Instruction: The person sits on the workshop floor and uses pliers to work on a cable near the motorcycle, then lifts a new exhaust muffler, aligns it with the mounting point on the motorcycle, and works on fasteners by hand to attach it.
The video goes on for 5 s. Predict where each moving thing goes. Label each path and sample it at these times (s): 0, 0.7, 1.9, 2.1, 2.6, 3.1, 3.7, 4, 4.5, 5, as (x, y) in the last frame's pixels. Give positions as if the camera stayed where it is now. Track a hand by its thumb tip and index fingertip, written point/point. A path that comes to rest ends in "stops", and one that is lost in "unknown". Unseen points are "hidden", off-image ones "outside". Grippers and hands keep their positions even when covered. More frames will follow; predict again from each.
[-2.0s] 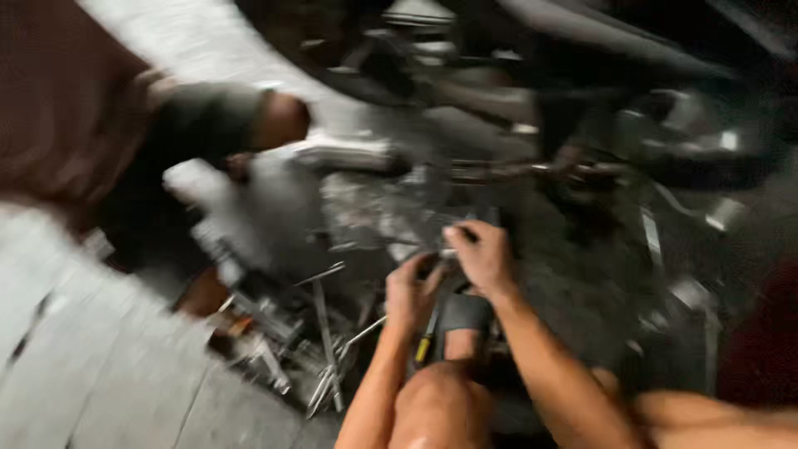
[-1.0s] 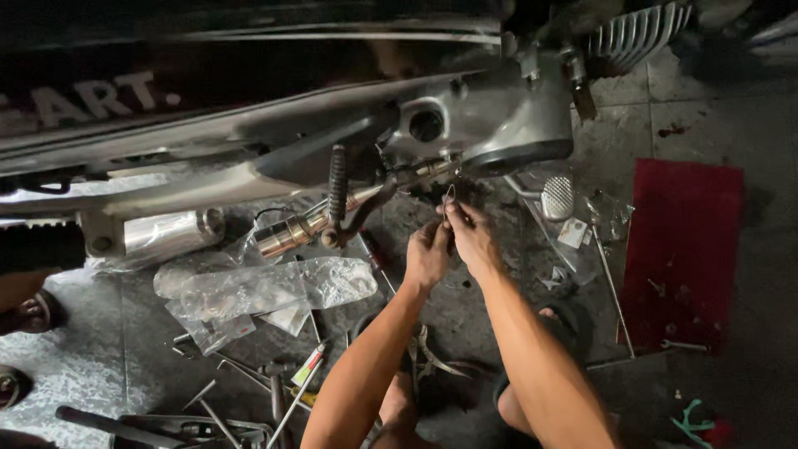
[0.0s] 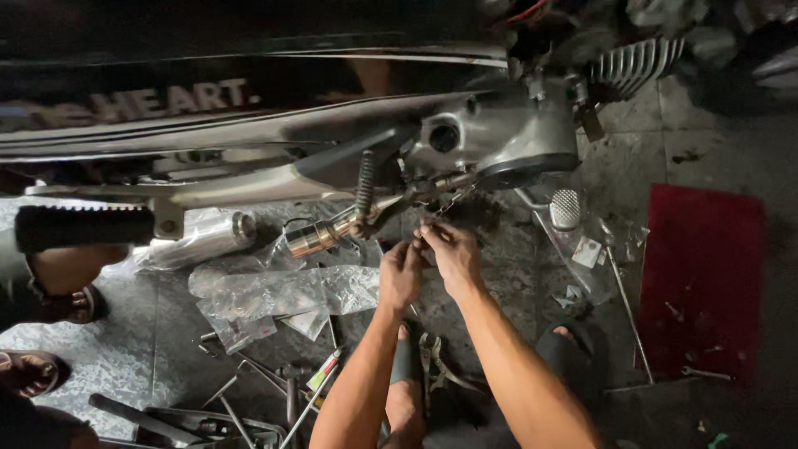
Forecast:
thin bent metal wire: (446, 207) (448, 221) (441, 241) (440, 246) (438, 244) (436, 246) (437, 236) (441, 239) (445, 243) (436, 252)
left hand: (418, 242)/(426, 247) (426, 253)/(435, 258) (416, 282)/(428, 293) (417, 292)/(430, 298) (415, 291)/(422, 289) (415, 293)/(423, 291) (414, 292)/(409, 291) (414, 298)/(411, 295) (417, 304)/(413, 303) (414, 305)/(412, 300)
right hand: (423, 226)/(419, 222) (442, 411)/(449, 383) (418, 418)/(441, 379) (435, 397)/(443, 382) (449, 388)/(448, 363) (464, 267)/(446, 273) (436, 248)/(435, 252) (438, 252)/(436, 257) (434, 269)/(431, 268) (455, 301)/(449, 297)

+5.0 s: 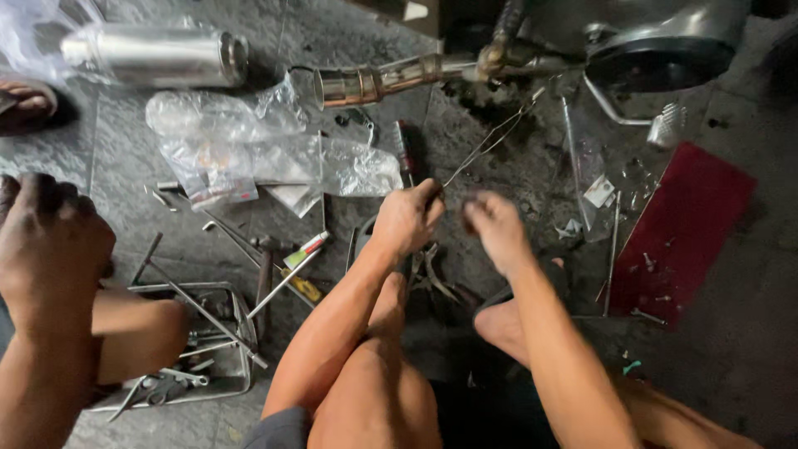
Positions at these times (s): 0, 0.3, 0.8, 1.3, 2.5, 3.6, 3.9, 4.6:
silver locking pliers: (425, 274) (425, 274) (425, 274) (434, 283) (466, 268) (454, 247) stops
right hand: (469, 208)/(462, 203) (419, 300)/(433, 273) (431, 281)/(434, 262) (424, 282)/(427, 280) (456, 266)/(451, 255) (452, 248)/(447, 243) stops

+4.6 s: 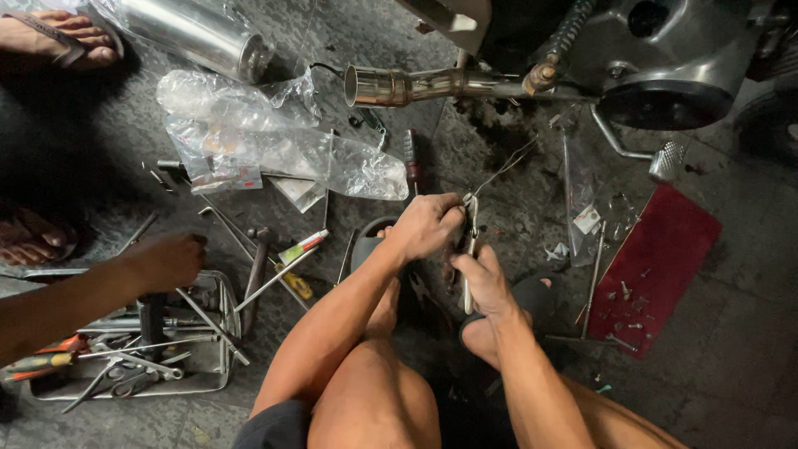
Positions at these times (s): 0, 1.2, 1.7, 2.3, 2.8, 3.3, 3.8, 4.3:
thin bent metal wire: (495, 173) (496, 172) (498, 173) (494, 163) (479, 152) (482, 156) (496, 165) (501, 169)
silver locking pliers: (469, 248) (467, 252) (463, 252) (458, 276) (456, 281) (453, 288) (473, 297) (537, 295)
left hand: (458, 211)/(460, 207) (460, 213)/(461, 207) (462, 217)/(459, 208) (454, 202)/(453, 202) (446, 182)/(450, 188) (451, 190)/(459, 200) (460, 203)/(460, 207) (462, 210)/(462, 220)
right hand: (453, 257)/(447, 251) (452, 257)/(445, 255) (451, 257)/(445, 256) (465, 260)/(444, 266) (447, 295)/(429, 305) (469, 318)/(439, 301) (473, 306)/(459, 299) (557, 296)/(518, 260)

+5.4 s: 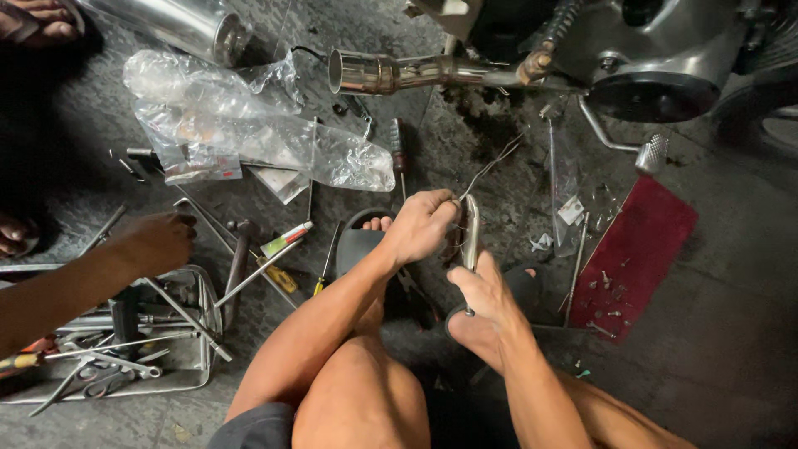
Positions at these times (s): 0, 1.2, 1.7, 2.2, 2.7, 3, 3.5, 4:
right hand: (452, 269)/(457, 259) (453, 266)/(456, 249) (450, 260)/(454, 248) (450, 260)/(454, 246) (446, 256)/(452, 257) (445, 249)/(451, 251) (446, 242)/(448, 242) (435, 270)/(446, 261)

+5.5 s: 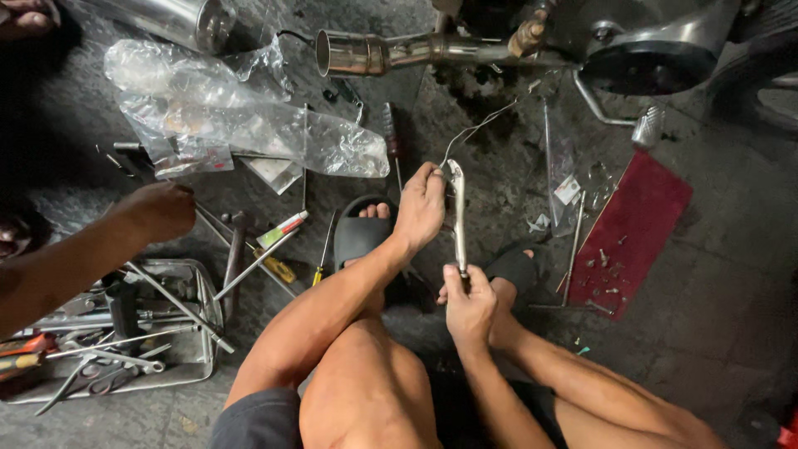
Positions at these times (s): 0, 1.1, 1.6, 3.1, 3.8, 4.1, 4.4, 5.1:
thin bent metal wire: (474, 128) (482, 145) (481, 147) (492, 148) stops
silver locking pliers: (458, 216) (468, 227) stops
left hand: (436, 171)/(443, 181) (449, 189)/(451, 200) (451, 188)/(454, 206) (458, 200)/(460, 214) (458, 200)/(453, 213) (457, 200)/(451, 213) (460, 203)/(460, 216) (459, 199)/(459, 206)
right hand: (448, 267)/(449, 270) (449, 266)/(449, 255) (449, 263)/(448, 244) (451, 253)/(453, 246) (450, 253)/(455, 247) (447, 255)/(454, 246) (448, 254)/(453, 249) (442, 244)/(444, 246)

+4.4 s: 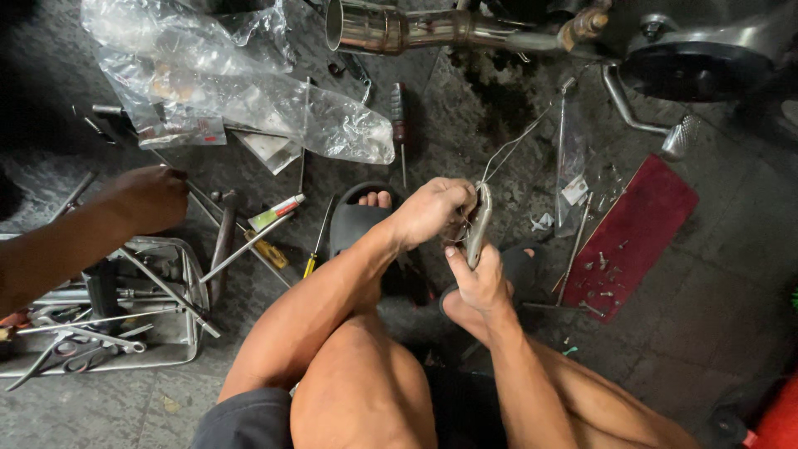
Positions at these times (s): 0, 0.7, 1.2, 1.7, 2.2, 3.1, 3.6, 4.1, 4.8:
thin bent metal wire: (507, 146) (508, 147) (504, 145) (504, 139) (501, 134) (496, 122) (474, 96) (448, 65) (477, 56)
silver locking pliers: (476, 228) (474, 227) (473, 225) (468, 218) (464, 212) (447, 195) (400, 109) (401, 114) (424, 100)
red-handled combination pliers: (415, 278) (415, 278) (415, 278) (415, 278) (415, 278) (426, 268) (433, 262) (413, 274) (529, 130)
left hand: (469, 199)/(468, 212) (470, 196)/(467, 202) (470, 195)/(466, 197) (486, 234)/(453, 213) (479, 230)/(459, 197) (453, 210)/(443, 164) (402, 129)/(389, 116) (394, 139)/(397, 113) (417, 142)/(421, 136)
right hand: (450, 249)/(456, 245) (445, 239)/(446, 241) (447, 237)/(448, 240) (447, 241)/(451, 239) (440, 245)/(441, 235) (411, 218)/(411, 215) (411, 261)/(422, 251) (401, 295)/(413, 275) (497, 148)/(497, 143)

